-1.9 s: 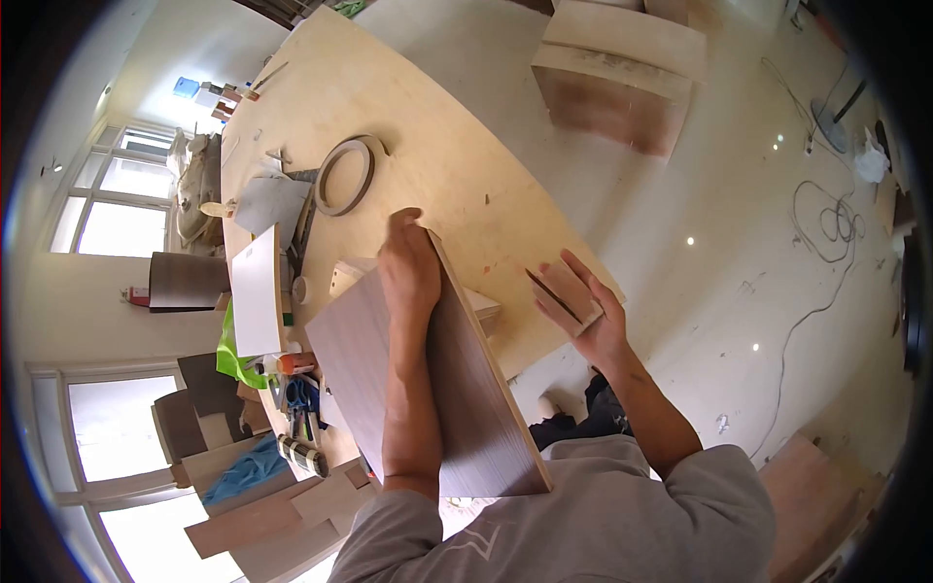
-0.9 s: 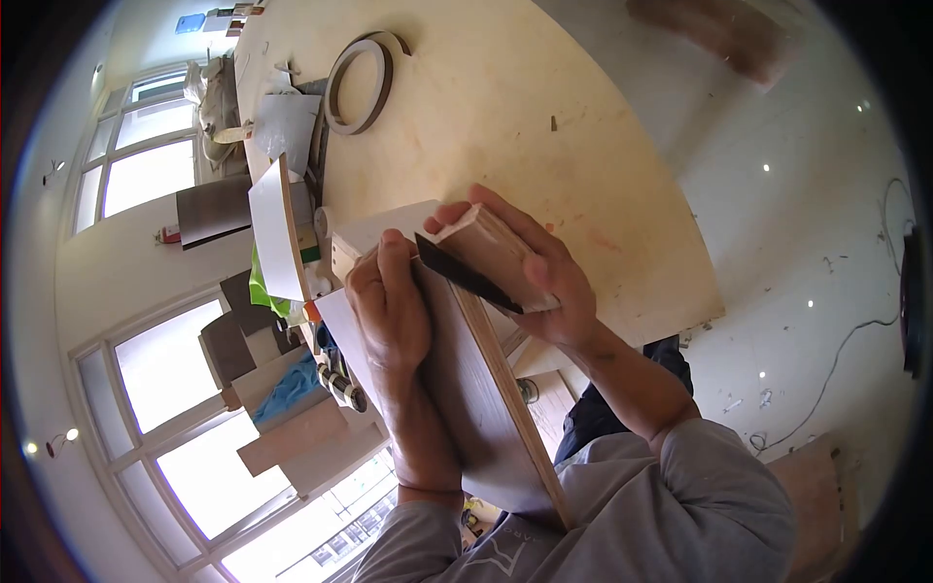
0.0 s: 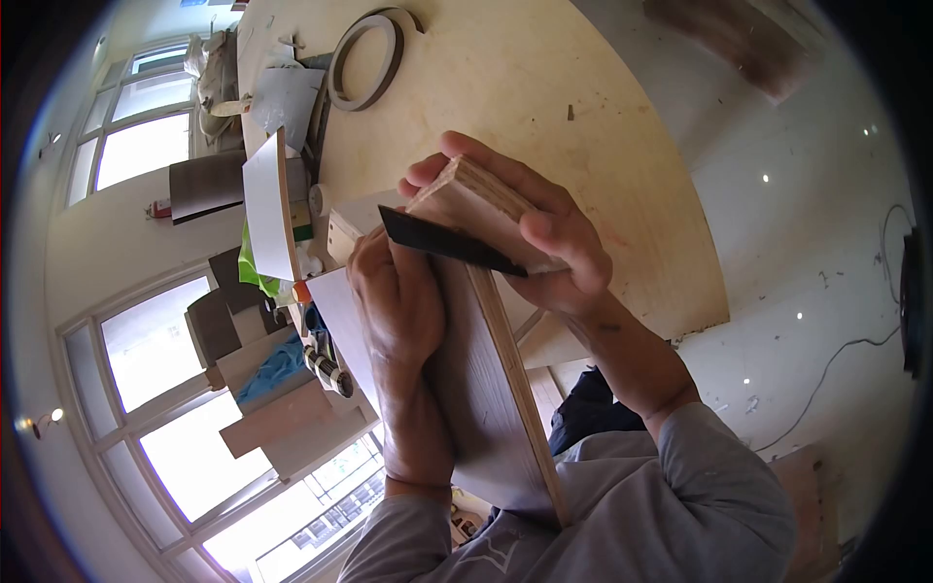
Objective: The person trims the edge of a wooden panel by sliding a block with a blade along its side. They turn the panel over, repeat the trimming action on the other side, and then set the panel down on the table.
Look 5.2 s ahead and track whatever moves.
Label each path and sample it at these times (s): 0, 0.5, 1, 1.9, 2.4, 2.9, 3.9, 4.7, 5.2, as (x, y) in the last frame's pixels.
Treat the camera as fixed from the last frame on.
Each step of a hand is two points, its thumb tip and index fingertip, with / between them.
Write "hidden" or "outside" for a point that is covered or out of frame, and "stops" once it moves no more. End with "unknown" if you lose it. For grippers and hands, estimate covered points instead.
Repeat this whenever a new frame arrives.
brown wood-grain panel: (449, 376) (428, 393) (407, 464) (412, 436) (455, 400) (452, 396) (444, 387) stops
wooden trimming block with blade: (475, 222) (574, 160) (587, 268) (517, 197) (444, 218) (418, 218) (397, 194) (418, 210) (426, 214)
left hand: (400, 219)/(430, 231) (391, 212)/(423, 243) (571, 395)/(538, 324) (323, 250)/(378, 204) (382, 202)/(415, 210) (369, 209)/(383, 188) (372, 212)/(368, 174) (372, 207)/(372, 172) (377, 206)/(375, 170)
right hand: (538, 217)/(442, 138) (623, 117)/(570, 86) (612, 240)/(614, 125) (603, 143)/(462, 41) (490, 155)/(392, 169) (447, 146)/(356, 161) (406, 109)/(340, 148) (445, 135)/(367, 156) (454, 155)/(384, 163)

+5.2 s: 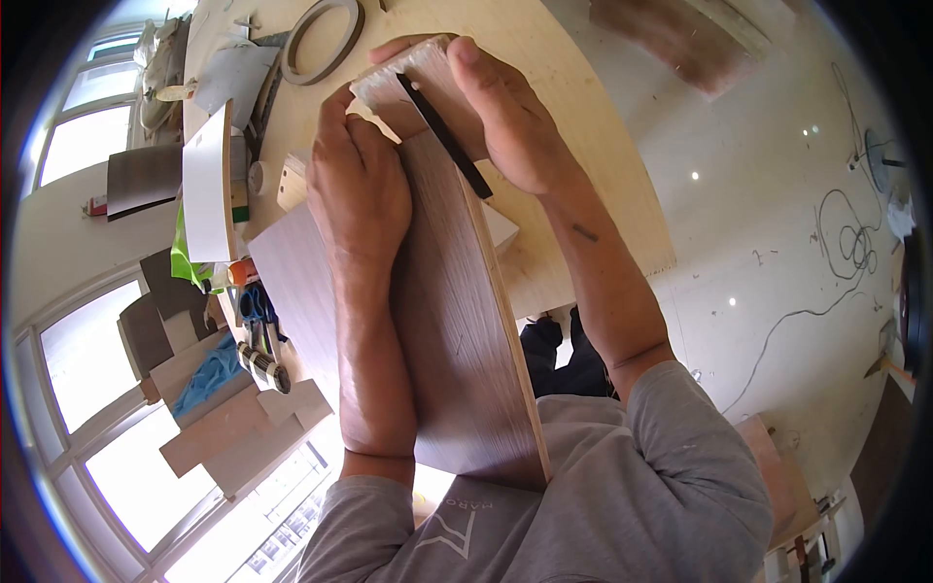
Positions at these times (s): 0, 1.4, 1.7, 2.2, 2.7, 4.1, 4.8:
brown wood-grain panel: (417, 313) (403, 316) (419, 331) (428, 312) (395, 342) hidden outside
wooden trimming block with blade: (423, 102) (577, 173) (646, 350) (592, 495) (599, 475) hidden hidden
left hand: (357, 118)/(355, 93) (352, 118)/(355, 96) (367, 94)/(366, 84) (296, 196)/(256, 172) (286, 341)/(319, 321) (163, 387)/(163, 398) (198, 364)/(219, 380)
right hand: (469, 39)/(383, 64) (618, 136)/(559, 121) (678, 346)/(639, 286) (618, 496)/(596, 447) (617, 486)/(601, 439) unknown

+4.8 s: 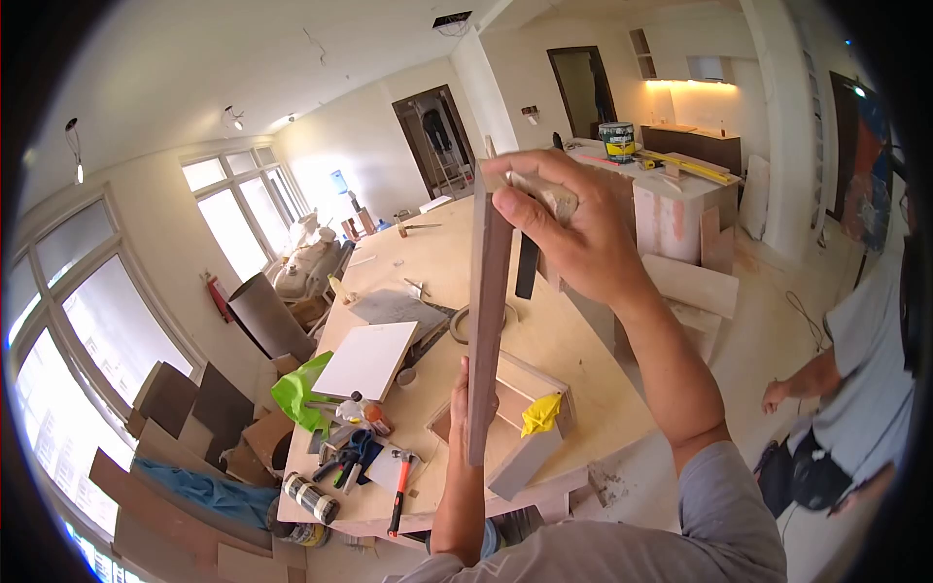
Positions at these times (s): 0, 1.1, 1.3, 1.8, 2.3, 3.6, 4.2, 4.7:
brown wood-grain panel: (485, 306) (465, 326) (459, 326) (496, 315) (498, 355) (493, 389) stops
wooden trimming block with blade: (542, 207) (520, 309) (528, 319) (612, 288) (617, 339) (603, 367) (419, 453) (374, 466)
left hand: (460, 360)/(479, 363) (461, 385)/(483, 375) (441, 388)/(482, 370) (412, 373)/(429, 368) (432, 388)/(442, 387) (431, 433)/(432, 435) (442, 474)/(417, 451) (368, 465)/(351, 457)
right hand: (500, 203)/(499, 175) (491, 333)/(471, 310) (498, 341)/(490, 317) (590, 266)/(598, 246) (596, 313)/(606, 301) (596, 329)/(589, 333) (411, 441)/(417, 421) (430, 500)/(429, 487)

